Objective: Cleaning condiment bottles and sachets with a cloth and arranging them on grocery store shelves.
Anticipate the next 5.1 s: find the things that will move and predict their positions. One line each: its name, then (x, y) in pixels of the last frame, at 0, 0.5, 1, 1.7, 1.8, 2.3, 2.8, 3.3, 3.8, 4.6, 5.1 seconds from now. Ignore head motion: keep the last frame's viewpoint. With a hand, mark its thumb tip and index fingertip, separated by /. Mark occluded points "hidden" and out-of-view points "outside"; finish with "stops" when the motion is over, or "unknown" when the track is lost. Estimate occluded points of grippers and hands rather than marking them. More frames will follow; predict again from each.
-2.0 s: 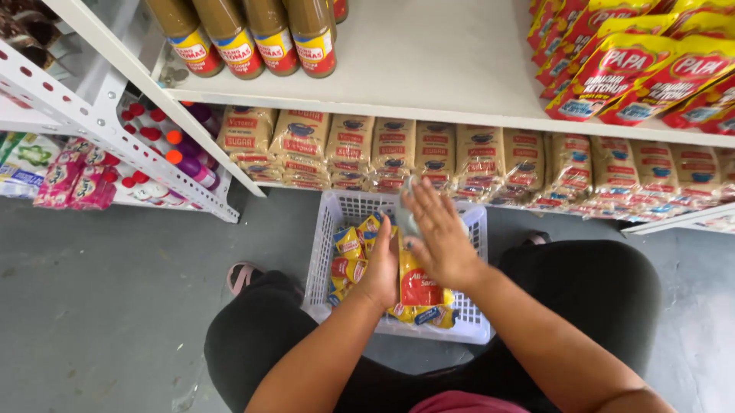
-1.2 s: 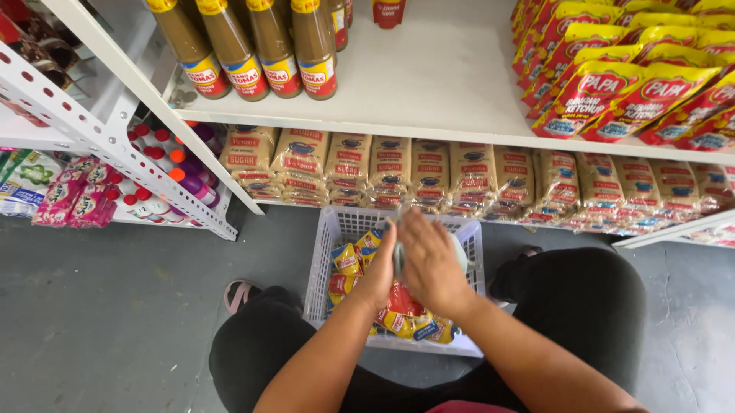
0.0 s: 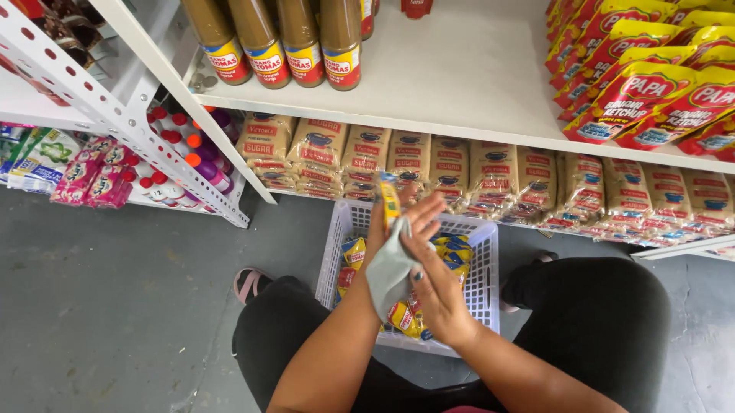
grey cleaning cloth: (390, 270) (454, 251) (466, 102) (453, 55) (454, 44) (459, 32) (468, 32) (472, 268) (444, 255) (460, 217) (438, 184)
yellow Mang Tomas sauce pouch: (390, 209) (395, 193) outside outside outside outside outside stops
yellow Mang Tomas sauce pouch: (416, 7) (416, 7) (416, 7) outside outside outside outside stops
yellow Mang Tomas sauce pouch: hidden hidden hidden hidden hidden hidden hidden hidden hidden (427, 214) (431, 236)
left hand: (381, 197)/(415, 190) (391, 185)/(377, 177) (462, 3)/outside outside outside outside (460, 36)/outside (439, 247)/(436, 239) (418, 253)/(417, 247) (425, 219)/(425, 217) (432, 218)/(430, 212)
right hand: (415, 271)/(405, 233) (468, 223)/(440, 195) (452, 33)/(463, 29) outside outside outside outside (487, 263)/(461, 235) (460, 271)/(452, 266) (481, 228)/(467, 218) (441, 202)/(444, 166)

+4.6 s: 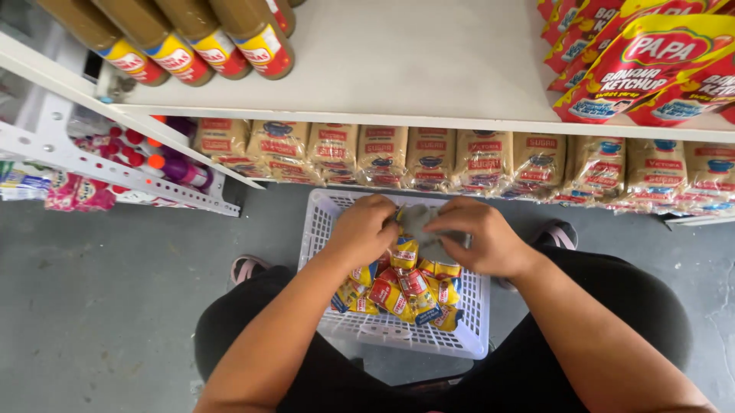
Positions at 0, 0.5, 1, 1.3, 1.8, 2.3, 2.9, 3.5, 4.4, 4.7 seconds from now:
grey cleaning cloth: (423, 227) (394, 192) (375, 228) (354, 265) (370, 243) (414, 211) (392, 224) (426, 206) (380, 40) (398, 11)
yellow Mang Tomas sauce pouch: (396, 218) (395, 247) (385, 264) (368, 214) (360, 205) (363, 193) (394, 250) (383, 229) (441, 64) outside
left hand: (393, 224)/(395, 221) (392, 229)/(396, 219) (350, 197)/(391, 201) (344, 188)/(379, 191) (339, 188)/(366, 186) (320, 183)/(343, 174) (373, 201)/(399, 207) (373, 209)/(376, 208) (399, 22)/outside outside
right hand: (447, 239)/(429, 229) (401, 211)/(399, 173) (397, 235)/(371, 211) (375, 274)/(345, 260) (365, 284)/(358, 245) (404, 225)/(404, 218) (411, 234)/(392, 200) (431, 214)/(431, 206) (406, 87)/(415, 63) outside

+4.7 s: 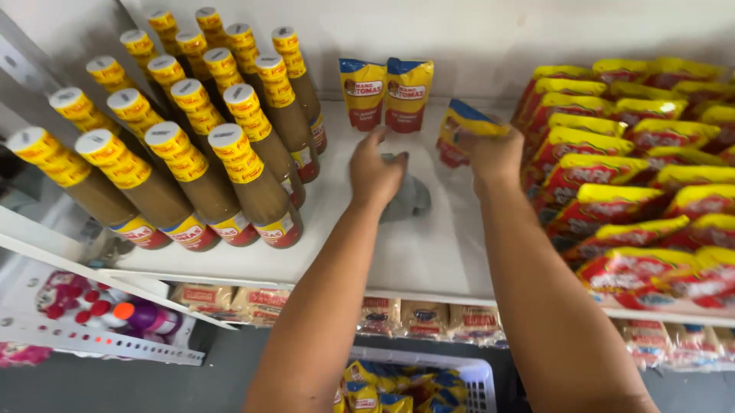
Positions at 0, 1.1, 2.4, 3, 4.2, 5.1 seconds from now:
grey cleaning cloth: (405, 195) (425, 185) (429, 185) (432, 180) (413, 169) (422, 163)
yellow Mang Tomas sauce pouch: (407, 95) (407, 95) (407, 95) (407, 95) (386, 103) (410, 104)
yellow Mang Tomas sauce pouch: (465, 133) (446, 101) (434, 109) (453, 93) (440, 86) (440, 86)
left hand: (404, 160)/(388, 132) (416, 147)/(382, 122) (420, 146)/(391, 123) (423, 143)/(394, 121) (382, 134)/(362, 125) (387, 130)/(362, 121)
right hand: (456, 136)/(467, 120) (457, 107)/(459, 77) (430, 73)/(436, 56) (443, 114)/(477, 71) (373, 89)/(360, 81) (393, 75)/(369, 69)

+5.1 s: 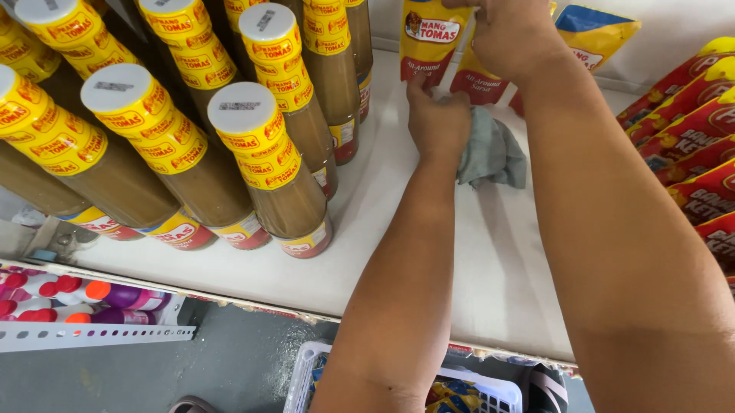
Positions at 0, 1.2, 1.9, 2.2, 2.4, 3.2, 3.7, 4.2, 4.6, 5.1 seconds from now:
grey cleaning cloth: (491, 149) (496, 180) (535, 205) outside outside outside outside outside outside outside
yellow Mang Tomas sauce pouch: (583, 52) (547, 69) (624, 120) hidden hidden hidden hidden hidden hidden hidden
left hand: (458, 97)/(422, 77) (506, 128)/(480, 95) (530, 147)/(519, 103) (408, 410)/(403, 383) (402, 406)/(393, 394) (328, 400)/(333, 399) outside/(339, 391) outside (387, 410)/(418, 404) (397, 397)/(409, 391)
right hand: (487, 19)/(455, 3) (521, 84)/(513, 63) (544, 184)/(551, 130) outside outside outside outside outside outside outside

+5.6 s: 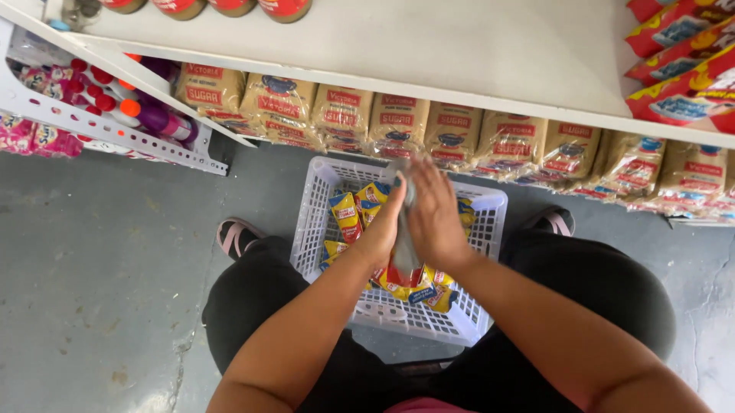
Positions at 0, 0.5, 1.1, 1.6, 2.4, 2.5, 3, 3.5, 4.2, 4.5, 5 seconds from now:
grey cleaning cloth: (402, 224) (419, 183) (462, 171) (396, 232) (411, 234) (414, 233) (432, 216) (456, 203) outside outside outside
yellow Mang Tomas sauce pouch: (400, 258) (405, 205) (425, 196) (401, 186) (381, 149) (375, 151) (373, 131) hidden outside outside outside
left hand: (419, 170)/(413, 181) (409, 180)/(408, 186) (370, 162)/(388, 174) (340, 160)/(359, 155) (369, 155)/(362, 155) (384, 161)/(374, 152) (415, 185)/(400, 166) (420, 148)/(416, 89) outside outside outside
right hand: (415, 203)/(407, 168) (415, 195)/(430, 172) (475, 186)/(473, 161) (406, 242)/(390, 208) (409, 198)/(400, 195) (409, 198)/(404, 194) (417, 195)/(424, 187) (431, 176)/(441, 129) outside outside outside

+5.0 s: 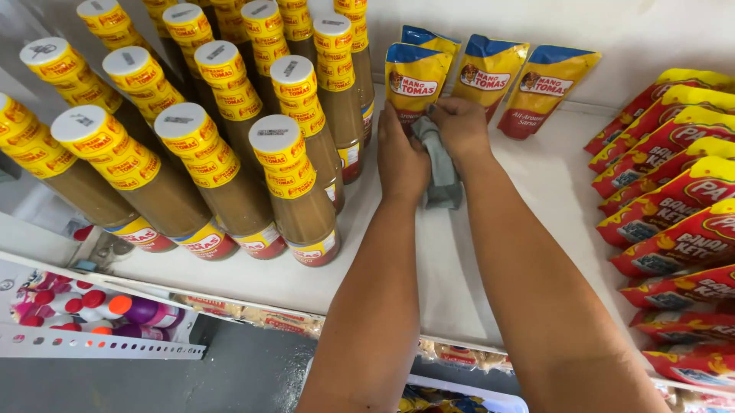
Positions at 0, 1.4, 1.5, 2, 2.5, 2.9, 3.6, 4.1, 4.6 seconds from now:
grey cleaning cloth: (438, 163) outside outside outside outside outside (424, 399) (440, 411) (443, 407)
yellow Mang Tomas sauce pouch: outside outside outside outside outside outside outside (412, 377) outside
left hand: (413, 141)/(387, 104) outside outside/(355, 409) outside/(394, 405) outside outside outside (361, 373)/(347, 358) (383, 396)/(437, 403)
right hand: (433, 108)/(431, 102) outside outside outside outside outside/(421, 405) outside/(407, 403) (441, 368)/(447, 351) outside/(407, 404)

